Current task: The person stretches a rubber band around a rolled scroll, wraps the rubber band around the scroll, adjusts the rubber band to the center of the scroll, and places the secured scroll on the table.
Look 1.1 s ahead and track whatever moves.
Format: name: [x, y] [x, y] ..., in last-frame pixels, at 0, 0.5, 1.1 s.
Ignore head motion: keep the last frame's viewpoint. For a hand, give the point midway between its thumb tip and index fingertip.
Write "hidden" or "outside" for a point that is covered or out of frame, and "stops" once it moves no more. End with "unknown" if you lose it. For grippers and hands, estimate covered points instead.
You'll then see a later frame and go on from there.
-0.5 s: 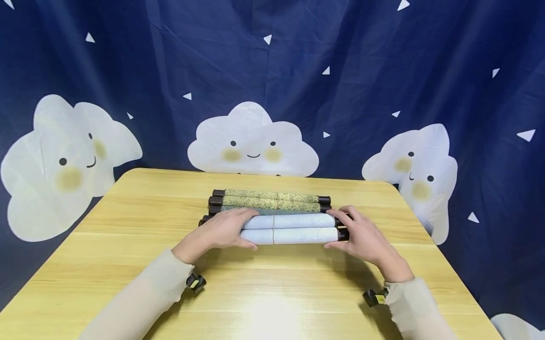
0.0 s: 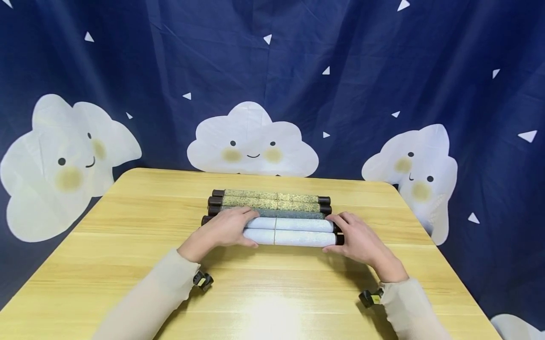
pale blue rolled scroll with rubber band: [287, 231] [287, 241] [287, 243]
left hand: [257, 232] [257, 240] [256, 244]
right hand: [324, 235] [322, 243] [322, 248]

